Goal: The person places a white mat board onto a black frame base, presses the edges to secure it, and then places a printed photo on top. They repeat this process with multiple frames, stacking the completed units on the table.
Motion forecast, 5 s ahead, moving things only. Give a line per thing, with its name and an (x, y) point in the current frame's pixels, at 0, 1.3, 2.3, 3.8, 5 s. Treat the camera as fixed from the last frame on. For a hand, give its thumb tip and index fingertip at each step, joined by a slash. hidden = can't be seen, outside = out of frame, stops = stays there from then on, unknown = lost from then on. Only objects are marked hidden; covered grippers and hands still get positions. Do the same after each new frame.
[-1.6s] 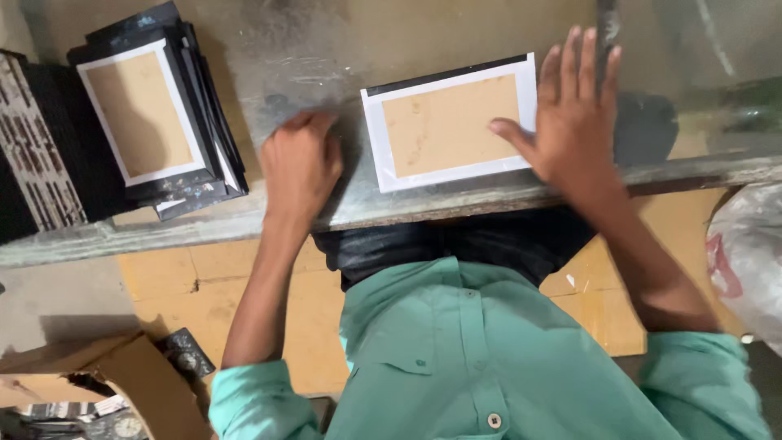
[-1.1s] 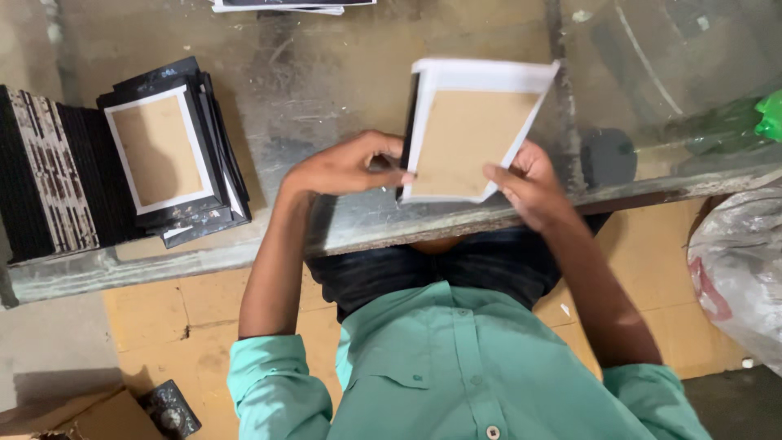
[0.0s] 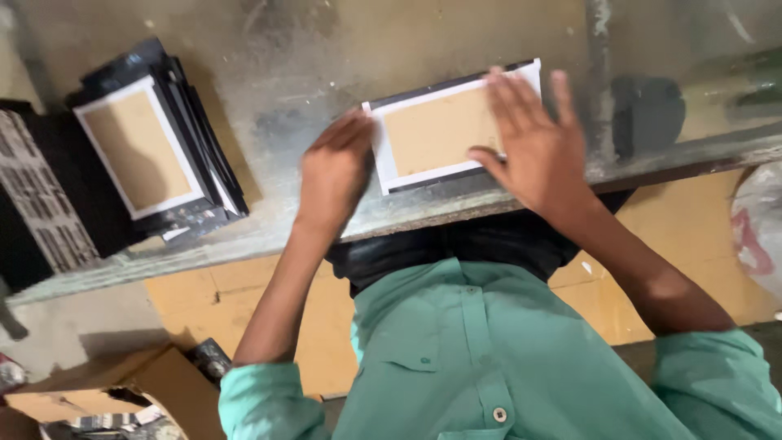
board wrapped in black clock-print paper: (452, 127) (493, 141) (445, 185) (436, 184) (468, 179)
left hand: (366, 143)/(372, 124) (452, 135)/(461, 100) (424, 120)/(438, 98) (484, 44)/(480, 55) (416, 139)/(446, 142)
right hand: (465, 151)/(491, 79) (518, 125)/(556, 66) (490, 119)/(489, 104) (432, 176)/(523, 109) (522, 124)/(504, 137)

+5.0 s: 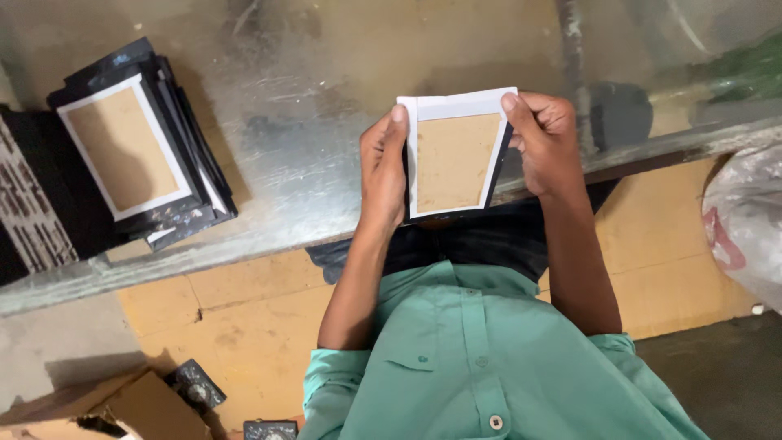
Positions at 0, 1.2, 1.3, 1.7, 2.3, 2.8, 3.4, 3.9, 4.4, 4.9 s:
board wrapped in black clock-print paper: (455, 156) (430, 164) (430, 162) (426, 169) (410, 174) (104, 144) (132, 141) stops
board wrapped in black clock-print paper: hidden hidden hidden hidden hidden hidden outside outside (408, 194) (430, 118)
left hand: (400, 113)/(432, 118) (364, 22)/(362, 30) (431, 47)/(446, 4) (465, 48)/(474, 2) (457, 109)/(426, 90) (215, 157)/(149, 125) outside outside (399, 169)/(413, 142) (392, 96)/(403, 59)
right hand: (510, 100)/(491, 113) (442, 166)/(434, 121) (439, 158)/(441, 119) (425, 171)/(516, 82) (413, 204)/(491, 97) (500, 137)/(552, 101) (535, 132)/(549, 104) (550, 118)/(551, 95) (466, 171)/(443, 156) (471, 71)/(465, 55)

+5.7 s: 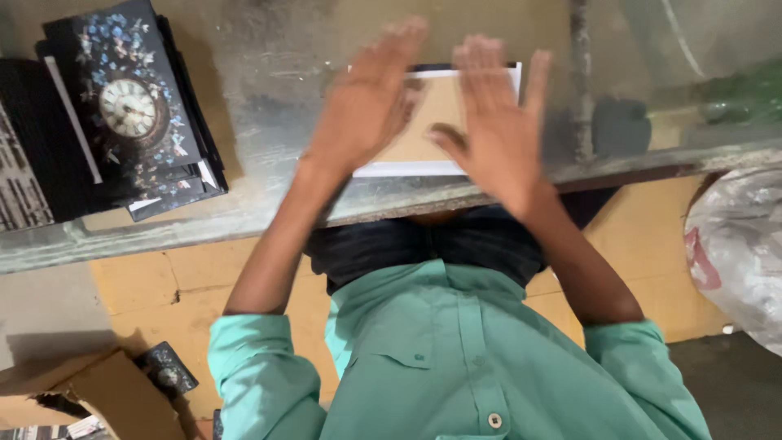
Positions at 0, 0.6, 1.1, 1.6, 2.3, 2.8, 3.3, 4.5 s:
board wrapped in black clock-print paper: (435, 120) (423, 121) (455, 121) (442, 166) (444, 171) (456, 100) (455, 113) (484, 136)
left hand: (400, 90)/(400, 27) (462, 120)/(436, 47) (431, 72)/(416, 37) (398, 166)/(403, 135) (406, 164)/(443, 120) (407, 99)/(440, 69) (442, 114)/(437, 95) (447, 133)/(451, 126)
right hand: (434, 125)/(477, 49) (442, 126)/(474, 67) (427, 153)/(515, 59) (481, 186)/(477, 157) (463, 152)/(463, 127) (469, 84)/(473, 70) (464, 135)/(518, 65) (522, 111)/(545, 73)

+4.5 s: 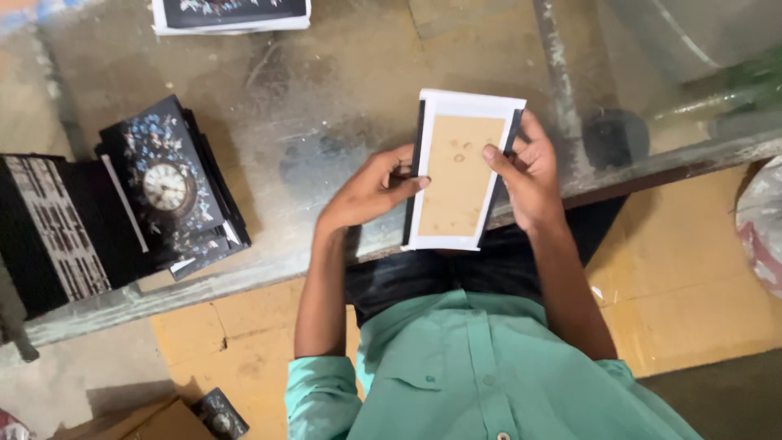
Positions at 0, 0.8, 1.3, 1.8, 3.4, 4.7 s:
board wrapped in black clock-print paper: (462, 172) (441, 178) (438, 178) (435, 176) (415, 184) (484, 168)
left hand: (425, 176)/(430, 167) (389, 116)/(417, 129) (394, 109)/(412, 131) (398, 118)/(404, 111) unknown
right hand: (492, 145)/(510, 106) (492, 100)/(473, 118) (471, 111)/(464, 115) (456, 122)/(453, 101) (412, 173)/(489, 91) (508, 153)/(507, 133)

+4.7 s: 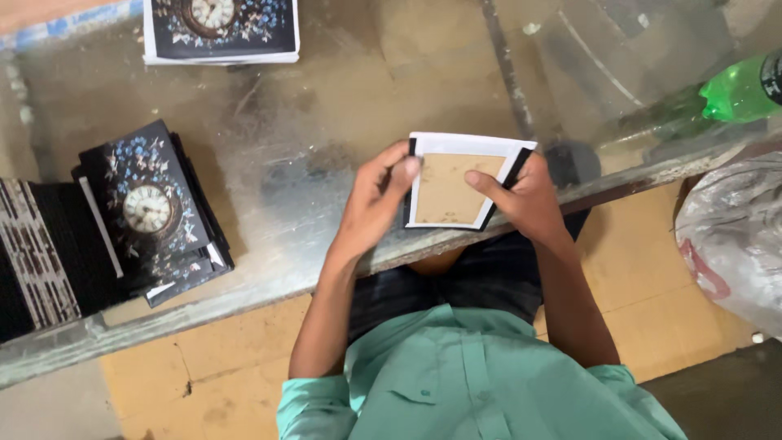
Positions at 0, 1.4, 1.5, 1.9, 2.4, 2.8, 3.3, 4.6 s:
board wrapped in black clock-print paper: (462, 182) (411, 175) (405, 187) (402, 187) (402, 188) (392, 193) (390, 189) (88, 213)
left hand: (419, 164)/(432, 155) (375, 140)/(388, 129) (373, 149)/(386, 123) (388, 174)/(399, 149) (405, 105)/(419, 65) (414, 98)/(429, 57) (393, 84)/(384, 64) (183, 189)/(120, 170)
right hand: (483, 169)/(481, 150) (438, 134)/(433, 116) (431, 141)/(425, 129) (416, 178)/(408, 136) (406, 184)/(415, 143) (394, 186)/(457, 112) (392, 219)/(435, 127) (392, 212)/(375, 150)

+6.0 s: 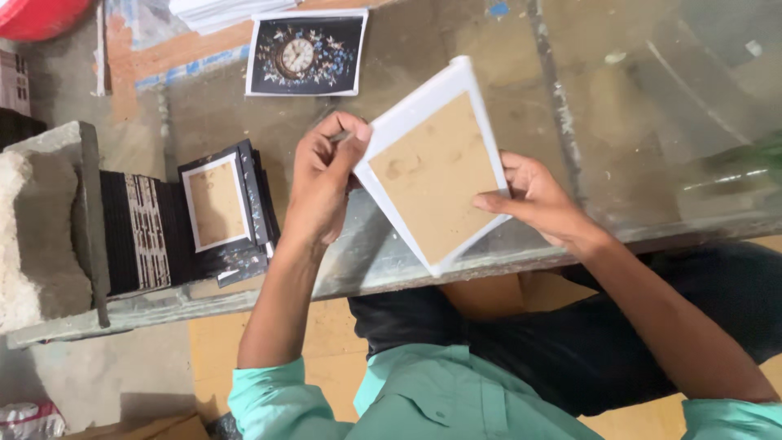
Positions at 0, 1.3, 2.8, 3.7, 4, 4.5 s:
board with white-edged clock print: hidden (470, 180) (466, 188) (398, 255) (391, 249) (328, 77)
board with white-edged clock print: (434, 171) hidden (510, 174) (504, 180) (528, 165) (516, 153)
left hand: (360, 129)/(362, 138) (492, 233)/(487, 215) (501, 194)/(495, 193) (339, 233)/(325, 211) (357, 236)/(331, 199) (484, 229)/(436, 131)
right hand: (477, 202)/(470, 156) (482, 204)/(500, 162) (520, 188)/(520, 182) (567, 156)/(554, 159) (588, 147)/(569, 147) (572, 167)/(556, 157)

